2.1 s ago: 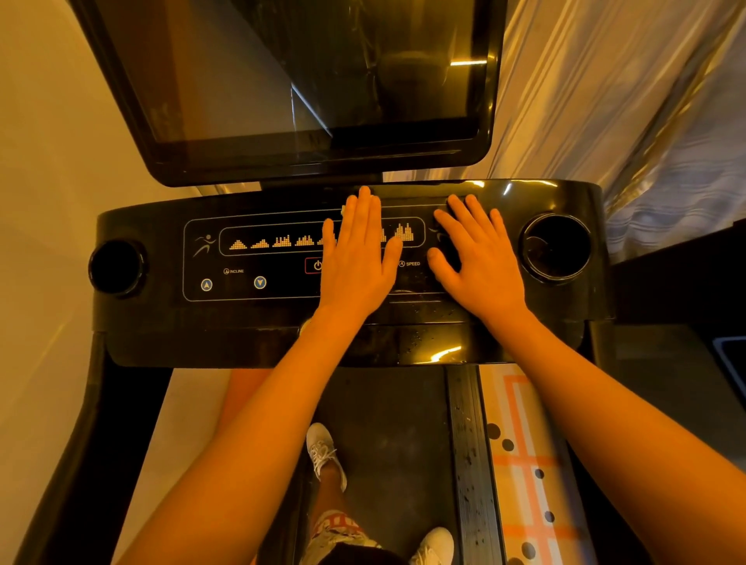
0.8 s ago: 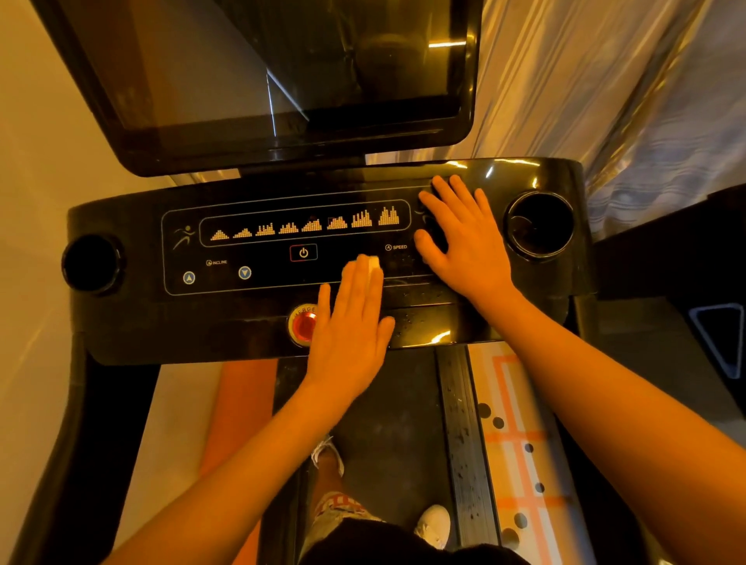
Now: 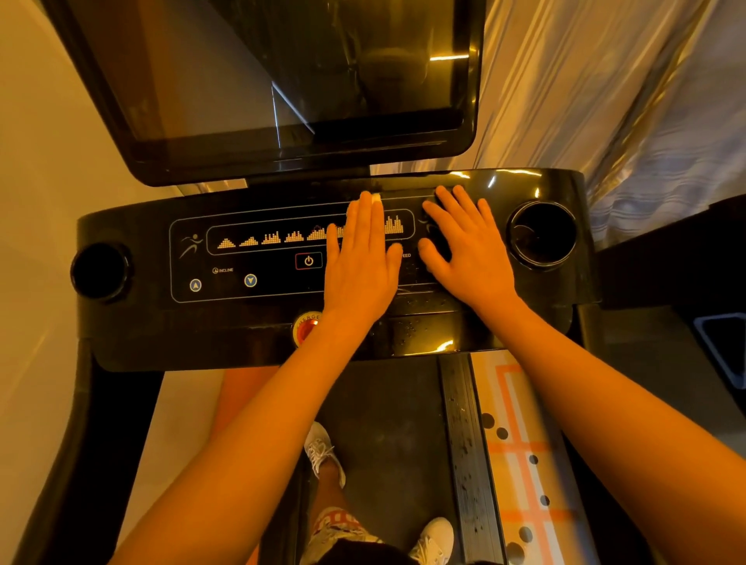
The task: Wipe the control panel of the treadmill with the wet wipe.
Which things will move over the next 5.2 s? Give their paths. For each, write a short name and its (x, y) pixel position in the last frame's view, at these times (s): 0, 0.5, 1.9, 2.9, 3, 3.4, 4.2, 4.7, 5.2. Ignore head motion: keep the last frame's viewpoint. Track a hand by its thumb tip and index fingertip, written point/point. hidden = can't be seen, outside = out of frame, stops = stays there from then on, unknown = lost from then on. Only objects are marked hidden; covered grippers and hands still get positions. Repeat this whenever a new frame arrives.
white wet wipe: (377, 200) (378, 183) (385, 195) (395, 191) (397, 200) (384, 228) (369, 211) hidden hidden
left hand: (393, 245)/(369, 203) (391, 226)/(371, 186) (402, 236)/(379, 195) (409, 233)/(390, 191) (406, 234)/(388, 189) (328, 238)/(334, 204) (324, 243)/(328, 207) stops
right hand: (423, 235)/(429, 198) (424, 235)/(429, 198) (425, 235)/(430, 199) (425, 234)/(429, 199) (425, 234)/(429, 198) (400, 232)/(404, 193) (355, 224)/(378, 185) (348, 235)/(371, 194) (354, 277)/(377, 236)

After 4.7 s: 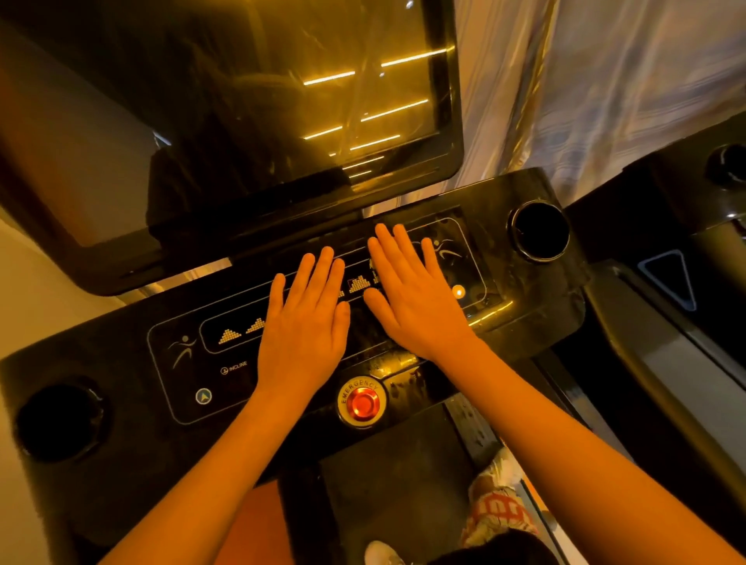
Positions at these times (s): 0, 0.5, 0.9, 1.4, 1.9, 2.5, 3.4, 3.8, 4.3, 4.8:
white wet wipe: hidden hidden hidden hidden hidden (405, 239) (403, 252) (409, 271) (422, 294) (422, 280)
right hand: (367, 285)/(374, 236) (386, 328)/(394, 278) (385, 330)/(396, 280) (382, 307)/(391, 260) (379, 287)/(389, 242) (382, 291)/(392, 244) (386, 310)/(400, 258) (392, 325)/(406, 273) (412, 345)/(420, 299) (406, 331)/(418, 284)

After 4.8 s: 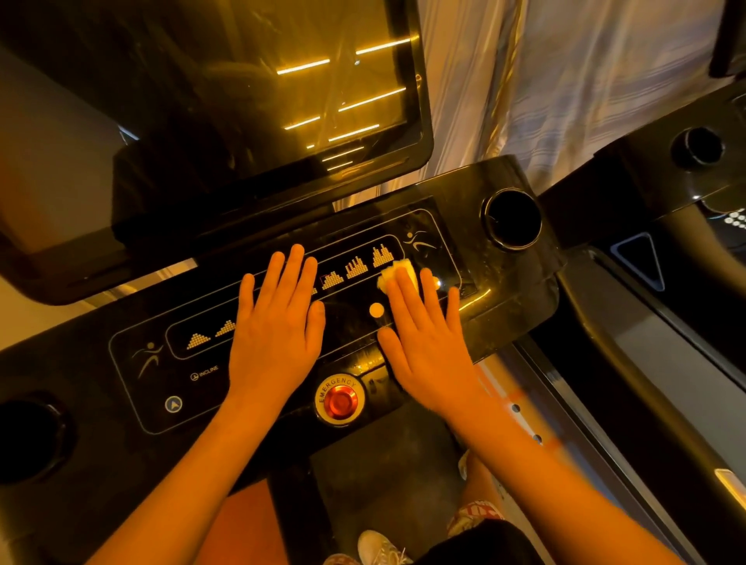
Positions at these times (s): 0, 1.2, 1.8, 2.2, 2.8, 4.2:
white wet wipe: (396, 274) (389, 215) (416, 266) (413, 253) (397, 206) (428, 245)
right hand: (382, 325)/(392, 278) (382, 264)/(392, 216) (406, 317)/(416, 266) (401, 305)/(413, 257) (384, 252)/(395, 206) (412, 295)/(428, 247)

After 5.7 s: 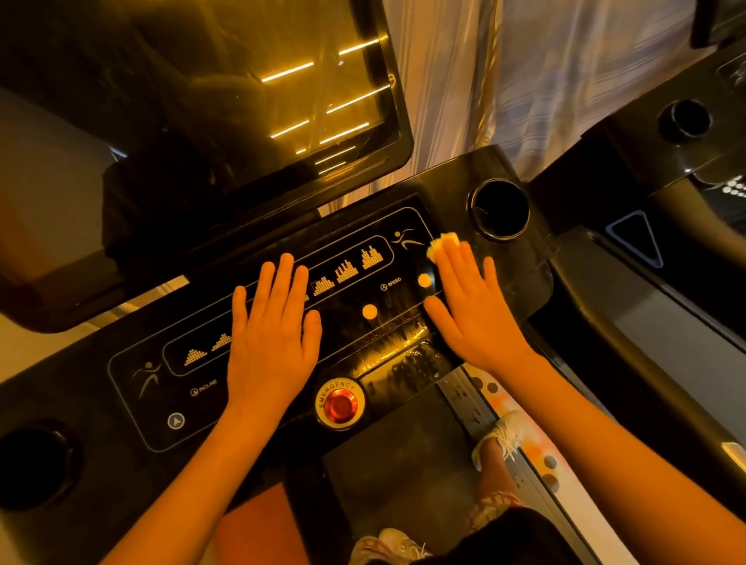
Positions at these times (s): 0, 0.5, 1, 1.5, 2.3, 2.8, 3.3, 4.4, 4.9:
white wet wipe: (442, 245) (453, 268) (434, 225) (442, 253) (452, 260) (432, 199) (444, 236) (446, 229) (445, 208)
left hand: (308, 310)/(294, 268) (307, 309)/(294, 268) (307, 309)/(292, 269) (307, 309)/(292, 269) (381, 282)/(380, 243) (380, 282)/(379, 242) (382, 282)/(378, 243) (383, 276)/(376, 235) (383, 276)/(376, 236)
right hand: (427, 291)/(439, 243) (430, 320)/(446, 269) (420, 275)/(433, 226) (425, 304)/(439, 254) (438, 305)/(445, 260) (416, 241)/(428, 198) (429, 284)/(443, 235) (433, 276)/(442, 228) (435, 256)/(443, 208)

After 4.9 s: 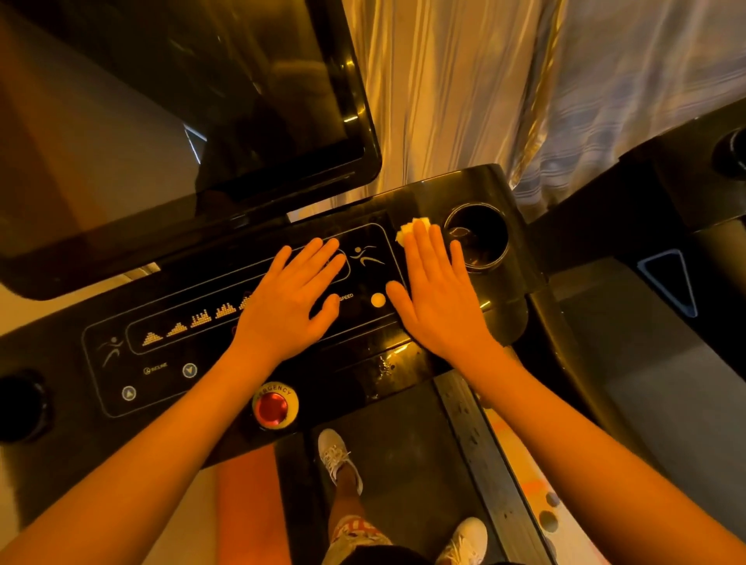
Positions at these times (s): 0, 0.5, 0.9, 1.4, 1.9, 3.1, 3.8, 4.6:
white wet wipe: (411, 230) (416, 244) (422, 210) (424, 256) (451, 291) (478, 288) (488, 279) (521, 241)
right hand: (393, 277)/(412, 229) (397, 297)/(414, 246) (405, 257)/(421, 211) (410, 311)/(424, 260) (442, 348)/(450, 296) (462, 338)/(474, 289) (471, 324)/(480, 282) (496, 271)/(507, 241)

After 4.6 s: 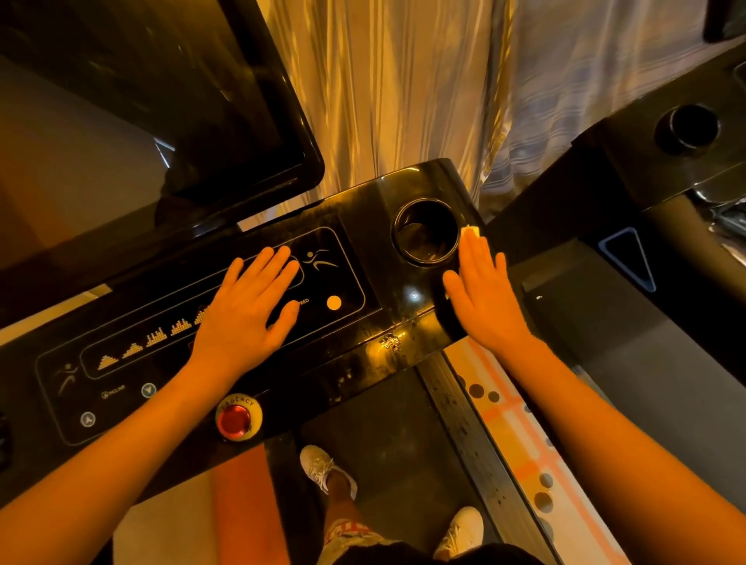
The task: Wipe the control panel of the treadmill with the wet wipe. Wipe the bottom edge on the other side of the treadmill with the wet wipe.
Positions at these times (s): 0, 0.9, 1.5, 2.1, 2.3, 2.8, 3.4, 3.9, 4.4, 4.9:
white wet wipe: (470, 234) (444, 181) (430, 167) (390, 167) (386, 177) (439, 171) (468, 244) (433, 271) (427, 289) (318, 344)
left hand: (294, 299)/(292, 259) (293, 299)/(290, 259) (294, 299)/(291, 258) (293, 299)/(290, 257) (293, 300)/(291, 260) (294, 300)/(290, 260) (293, 299)/(290, 259) (292, 300)/(290, 259) (293, 348)/(295, 310) (224, 409)/(216, 367)
right hand: (447, 265)/(458, 235) (430, 229)/(442, 180) (418, 204)/(422, 167) (393, 208)/(385, 170) (390, 217)/(379, 182) (442, 196)/(441, 168) (449, 274)/(454, 255) (421, 315)/(426, 273) (433, 310)/(447, 276) (339, 350)/(336, 324)

